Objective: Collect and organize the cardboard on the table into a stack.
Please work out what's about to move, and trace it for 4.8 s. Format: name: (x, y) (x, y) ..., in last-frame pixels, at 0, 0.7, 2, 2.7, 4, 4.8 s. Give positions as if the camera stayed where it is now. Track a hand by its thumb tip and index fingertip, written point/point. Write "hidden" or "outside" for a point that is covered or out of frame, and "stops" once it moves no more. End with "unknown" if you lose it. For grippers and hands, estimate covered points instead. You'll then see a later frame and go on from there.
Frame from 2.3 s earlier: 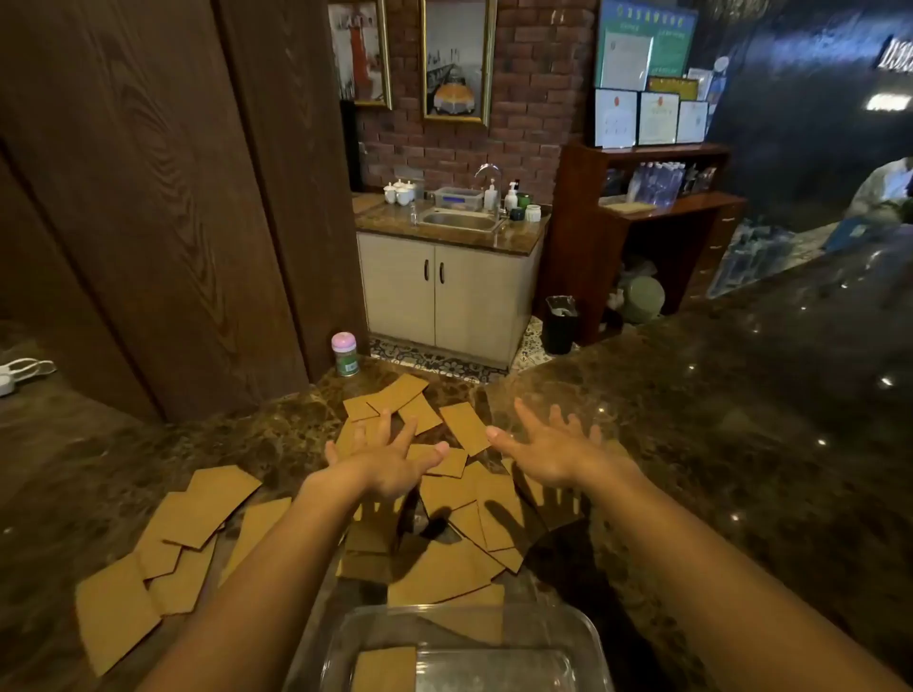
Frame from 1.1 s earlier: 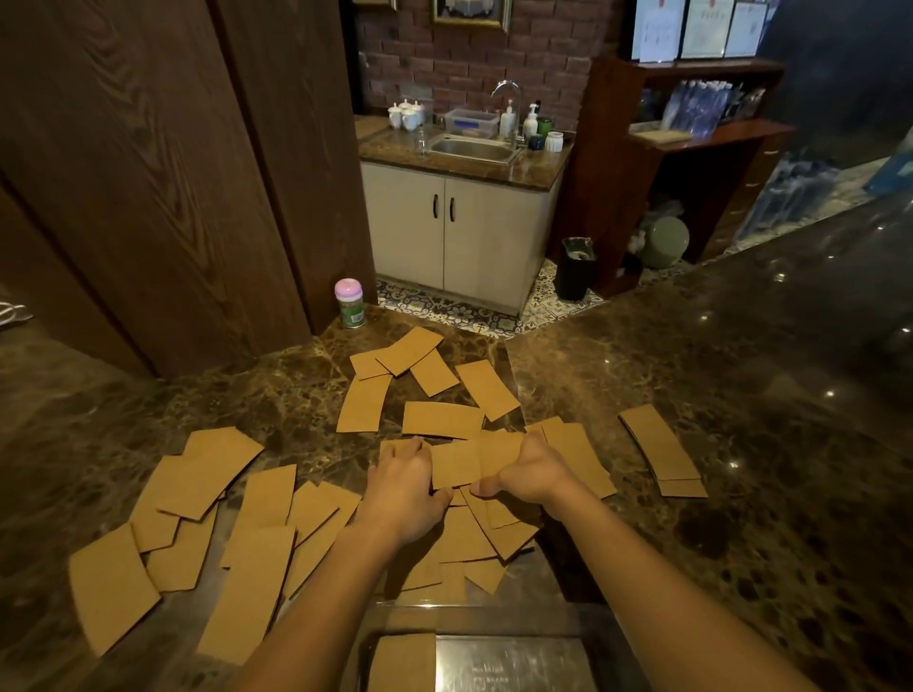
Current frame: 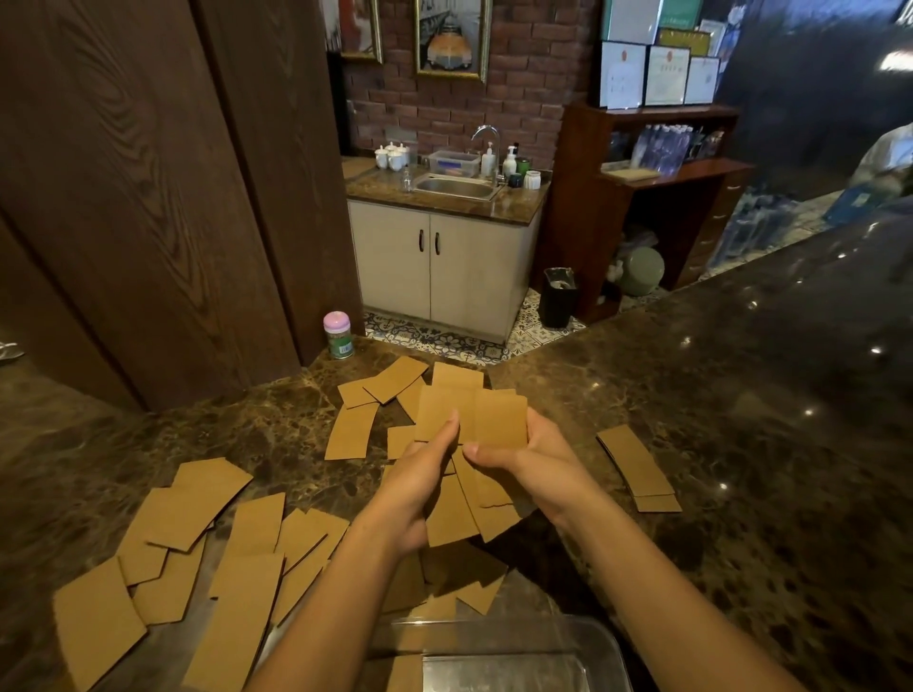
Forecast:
stack of brown cardboard sleeves: (468, 445) (459, 481) (442, 504) (469, 508) (449, 481) (465, 486)
left hand: (464, 413)/(484, 432) (453, 468)/(454, 472) (413, 445)/(424, 442) (444, 483)/(455, 465) (406, 475)/(383, 448) (417, 464)/(442, 445)
right hand: (461, 451)/(477, 410) (514, 435)/(499, 436) (466, 508)/(465, 486) (496, 482)/(491, 469) (509, 476)/(516, 445) (485, 494)/(481, 463)

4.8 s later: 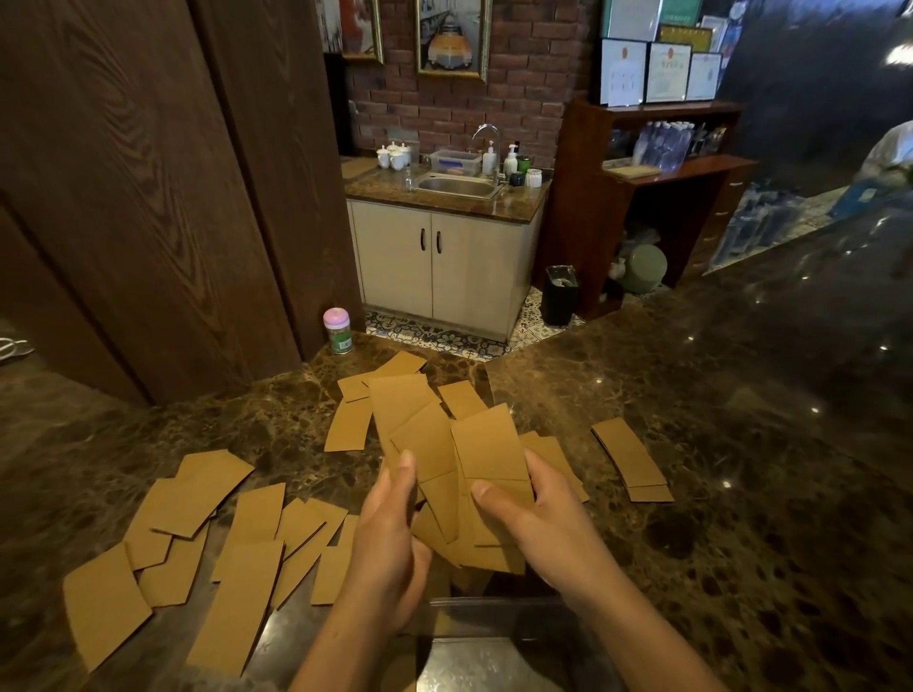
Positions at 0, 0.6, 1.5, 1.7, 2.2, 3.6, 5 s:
stack of brown cardboard sleeves: (454, 471) (456, 469) (457, 515) (455, 510) (467, 466) (491, 488) (487, 503)
left hand: (409, 451)/(434, 433) (406, 450)/(404, 429) (417, 467)/(441, 482) (442, 499)/(446, 479) (436, 470)/(426, 449) (446, 455)/(478, 455) (490, 472)/(491, 445)
right hand: (475, 480)/(471, 450) (504, 468)/(504, 445) (501, 546)/(468, 513) (515, 544)/(477, 523) (509, 463)/(505, 436) (494, 460)/(487, 435) (478, 594)/(489, 481)

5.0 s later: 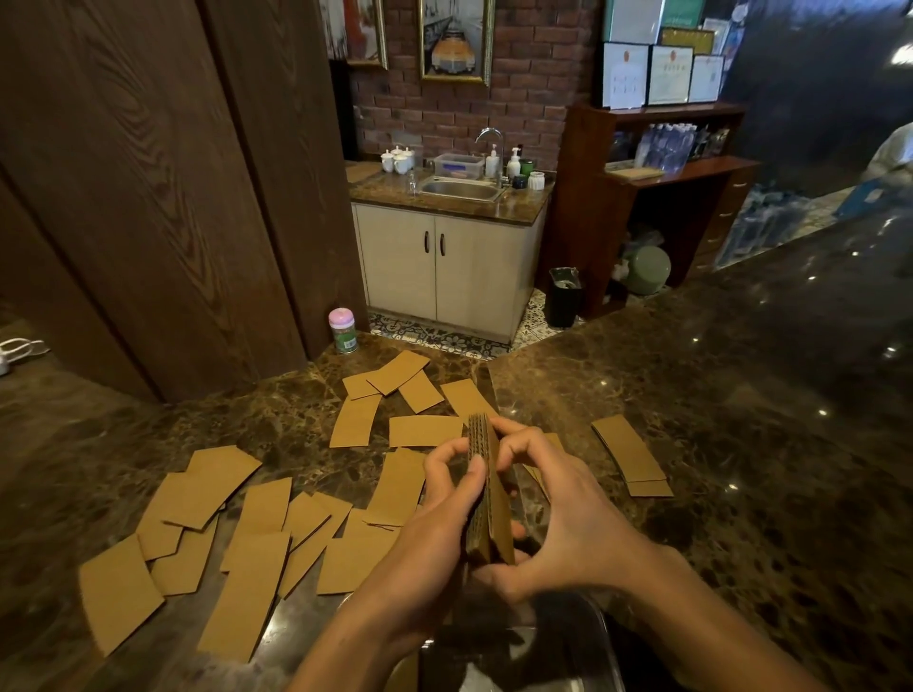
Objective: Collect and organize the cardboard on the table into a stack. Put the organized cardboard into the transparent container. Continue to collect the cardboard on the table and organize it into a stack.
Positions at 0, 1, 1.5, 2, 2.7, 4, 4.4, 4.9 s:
stack of brown cardboard sleeves: (486, 489) (384, 579) (361, 662) outside outside (367, 618) stops
stack of brown cardboard sleeves: (378, 525) (378, 525) (378, 525) (378, 525) (378, 525) (387, 526) (394, 516) (434, 465)
left hand: (488, 459)/(490, 434) (397, 502)/(410, 459) (349, 555)/(385, 503) (347, 672)/(342, 598) (339, 654)/(334, 586) (374, 573)/(362, 529) (398, 553)/(383, 507) (372, 496)/(369, 467)
right hand: (477, 576)/(488, 468) (395, 657)/(410, 532) outside/(403, 598) outside/(388, 688) outside/(357, 657) (378, 541)/(444, 469) (392, 545)/(409, 522) (447, 504)/(453, 484)

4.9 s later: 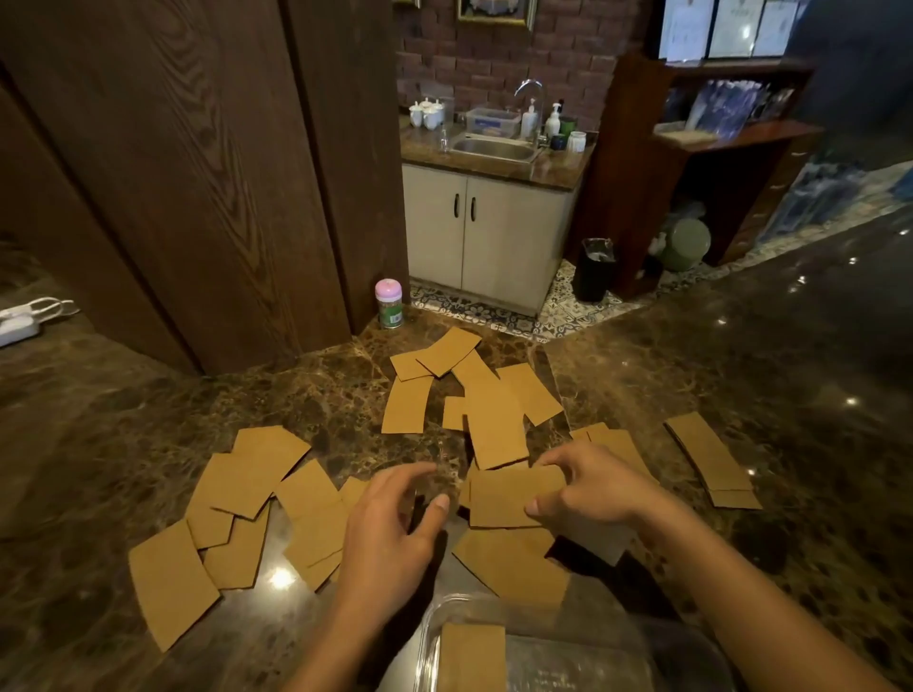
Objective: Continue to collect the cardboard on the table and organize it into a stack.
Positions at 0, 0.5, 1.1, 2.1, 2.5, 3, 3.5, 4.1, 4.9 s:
stack of brown cardboard sleeves: (506, 464) (482, 443) (448, 422) (502, 452) (504, 446) (503, 439) (513, 429) (522, 450) (537, 445)
left hand: (444, 498)/(440, 466) (503, 447)/(470, 445) (403, 414)/(396, 398) (500, 433)/(502, 405) (490, 440)/(484, 407) (496, 410)/(484, 389) (516, 433)/(484, 402) (504, 413)/(540, 419) (528, 440)/(519, 410)
right hand: (525, 510)/(527, 487) (555, 485)/(536, 446) (573, 465)/(552, 409) (511, 434)/(555, 355) (557, 405)/(543, 391) (541, 452)/(534, 423) (560, 437)/(559, 408) (506, 475)/(515, 391) (568, 428)/(552, 413)

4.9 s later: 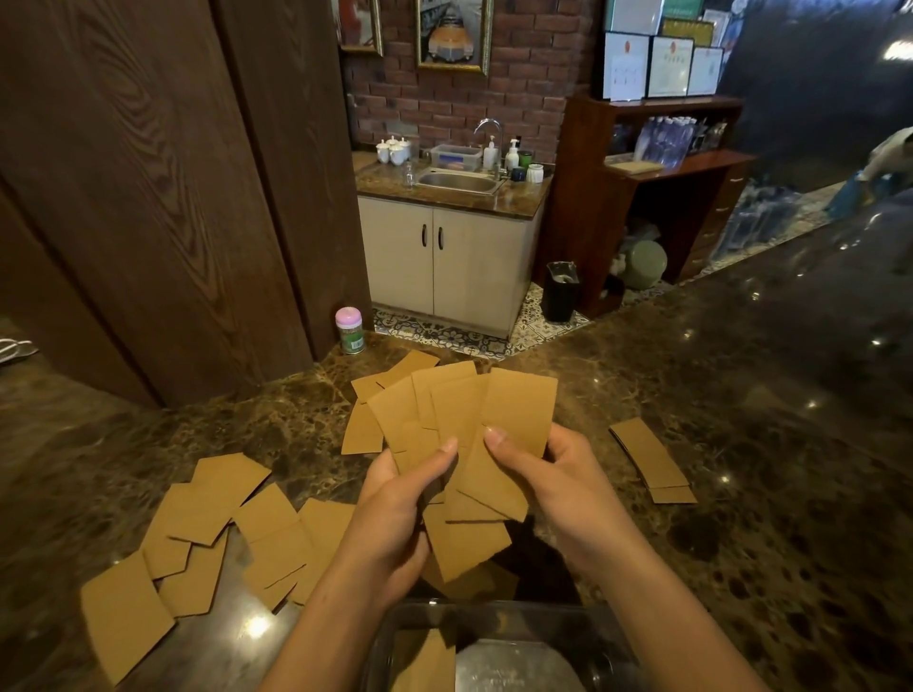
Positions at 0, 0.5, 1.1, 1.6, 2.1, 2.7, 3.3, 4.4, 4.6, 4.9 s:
stack of brown cardboard sleeves: (468, 449) (466, 447) (483, 446) (471, 453) (498, 426) (493, 438) (481, 454) (480, 496) (473, 501) (464, 508)
left hand: (455, 443)/(452, 419) (472, 452)/(465, 425) (463, 461)/(465, 429) (456, 435)/(436, 409) (476, 436)/(478, 415) (462, 439)/(466, 420) (474, 425)/(490, 408) (505, 447)/(509, 400) (505, 460)/(514, 413) (506, 452)/(513, 417)
right hand: (493, 432)/(481, 420) (486, 452)/(476, 437) (514, 426)/(511, 402) (497, 447)/(493, 425) (510, 429)/(505, 415) (515, 431)/(508, 404) (481, 451)/(475, 410) (464, 583)/(492, 494) (464, 605)/(475, 489) (458, 593)/(476, 488)

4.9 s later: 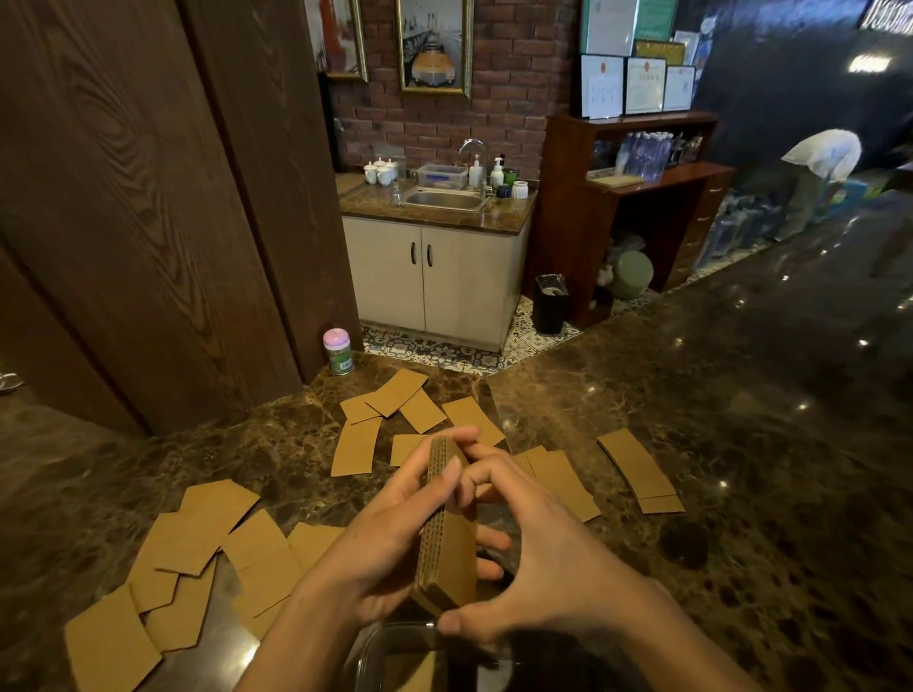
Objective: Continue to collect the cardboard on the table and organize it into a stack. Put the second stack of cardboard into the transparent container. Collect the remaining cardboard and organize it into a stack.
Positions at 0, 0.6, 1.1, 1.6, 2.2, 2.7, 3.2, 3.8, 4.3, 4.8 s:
stack of brown cardboard sleeves: (447, 528) (441, 545) (476, 628) outside outside outside outside (479, 684) stops
small bunch of brown cardboard sleeves: (562, 481) (562, 481) (562, 481) (562, 481) (562, 481) (562, 481) (562, 481) (555, 481) (548, 480) (509, 466)
single brown cardboard sleeve: (460, 597) (460, 597) (460, 597) (460, 597) (460, 597) (460, 597) (460, 597) (462, 593) (468, 570) (450, 464)
left hand: (482, 471)/(492, 435) (450, 508)/(469, 447) (449, 561)/(454, 483) outside outside outside outside (433, 598)/(449, 543) (459, 592)/(452, 544) (465, 448)/(480, 442)
right hand: (440, 614)/(457, 507) (434, 642)/(450, 507) outside/(472, 568) outside outside outside outside (537, 480)/(571, 464) (526, 486)/(538, 468) (515, 453)/(504, 437)

